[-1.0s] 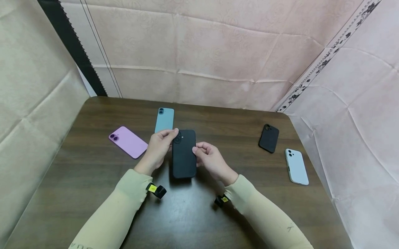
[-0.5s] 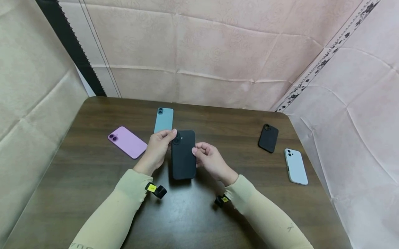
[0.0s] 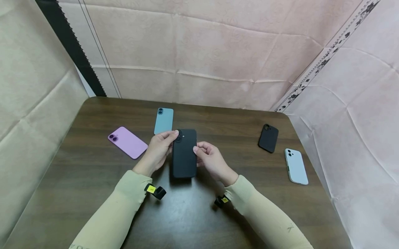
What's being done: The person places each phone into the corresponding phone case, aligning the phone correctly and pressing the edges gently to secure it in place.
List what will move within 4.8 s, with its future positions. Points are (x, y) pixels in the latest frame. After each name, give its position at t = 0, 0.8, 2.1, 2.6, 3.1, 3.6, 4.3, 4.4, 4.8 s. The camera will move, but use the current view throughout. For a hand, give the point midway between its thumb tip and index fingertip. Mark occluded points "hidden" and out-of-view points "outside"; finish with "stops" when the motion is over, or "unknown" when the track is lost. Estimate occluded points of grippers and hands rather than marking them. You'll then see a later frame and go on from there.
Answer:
large phone in a black case: (185, 154) (186, 151) (191, 144) (194, 139) (195, 139) (195, 139) (194, 141) (193, 141) (190, 138)
left hand: (178, 132) (180, 136) (184, 144) (187, 150) (188, 152) (188, 156) (187, 153) (186, 153) (184, 151)
right hand: (191, 148) (194, 146) (197, 140) (201, 136) (202, 136) (202, 134) (200, 137) (200, 137) (195, 144)

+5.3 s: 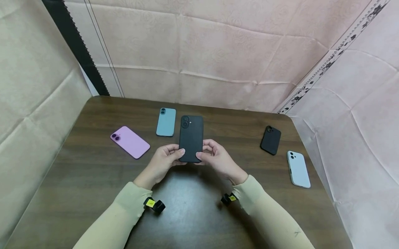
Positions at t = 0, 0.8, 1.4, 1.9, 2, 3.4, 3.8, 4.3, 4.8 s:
large phone in a black case: (191, 139) (192, 142) (192, 144) (192, 145) (191, 149) (181, 161) stops
left hand: (184, 150) (186, 154) (186, 154) (185, 150) (184, 149) (175, 160) (175, 159) (174, 159) (171, 148)
right hand: (196, 150) (199, 143) (199, 144) (199, 147) (197, 149) (210, 143) (210, 144) (211, 144) (208, 147)

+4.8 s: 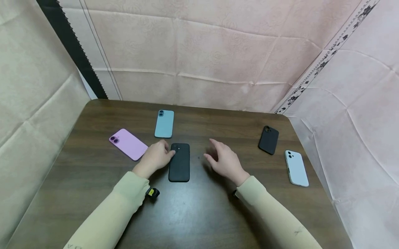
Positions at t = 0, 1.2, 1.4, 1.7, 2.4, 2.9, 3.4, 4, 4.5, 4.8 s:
teal blue phone: (164, 124) (164, 124) (165, 123) (167, 123) (169, 124) (169, 125) (176, 132) (188, 154) stops
left hand: (170, 149) (161, 131) (162, 132) (161, 132) (162, 128) (164, 129) (172, 139) (181, 162) (184, 165) (186, 165)
right hand: (206, 147) (208, 150) (208, 150) (209, 150) (212, 150) (212, 151) (211, 147) (203, 138) (199, 139) (199, 139)

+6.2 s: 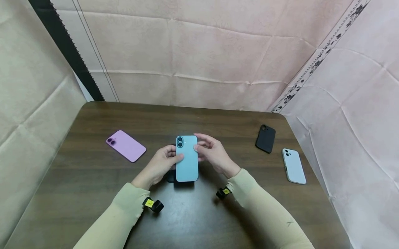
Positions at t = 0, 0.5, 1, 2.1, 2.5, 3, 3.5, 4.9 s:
black phone case: (266, 139) (266, 139) (266, 139) (265, 137) (265, 137) (265, 136) (265, 136) (220, 141)
left hand: (182, 153) (182, 154) (178, 154) (178, 154) (178, 154) (177, 154) (176, 153) (174, 149)
right hand: (193, 141) (196, 140) (240, 127) (269, 136) (266, 136) (265, 136) (267, 135) (223, 136)

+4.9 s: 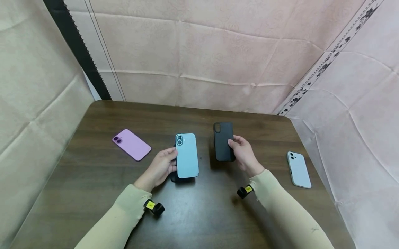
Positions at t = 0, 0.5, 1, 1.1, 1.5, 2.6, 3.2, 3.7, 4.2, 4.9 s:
black phone case: (224, 142) (209, 147) (205, 151) (203, 151) (200, 150) (195, 153) (193, 152) (193, 153) stops
left hand: (178, 149) (181, 148) (179, 148) (179, 148) (181, 147) (181, 147) (183, 147) (182, 147) (186, 150) (185, 151)
right hand: (228, 138) (213, 143) (208, 146) (207, 146) (204, 146) (200, 148) (199, 148) stops

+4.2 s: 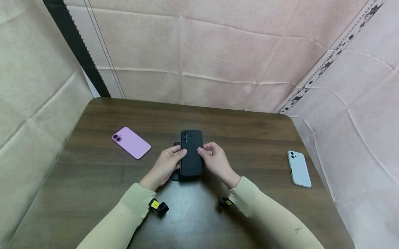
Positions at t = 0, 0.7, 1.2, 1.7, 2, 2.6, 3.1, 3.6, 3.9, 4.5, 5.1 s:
teal blue phone: (191, 153) (190, 154) (190, 155) (191, 152) (191, 152) (191, 154) (189, 158) (194, 150) (193, 150) (189, 145) (190, 146)
black phone case: (192, 153) (190, 154) (190, 155) (191, 152) (191, 152) (191, 154) (189, 158) (194, 150) (193, 150) (189, 145) (190, 146)
left hand: (186, 149) (185, 150) (185, 151) (184, 148) (183, 148) (181, 142) (179, 140) (185, 146) (185, 147) (180, 143) (181, 142)

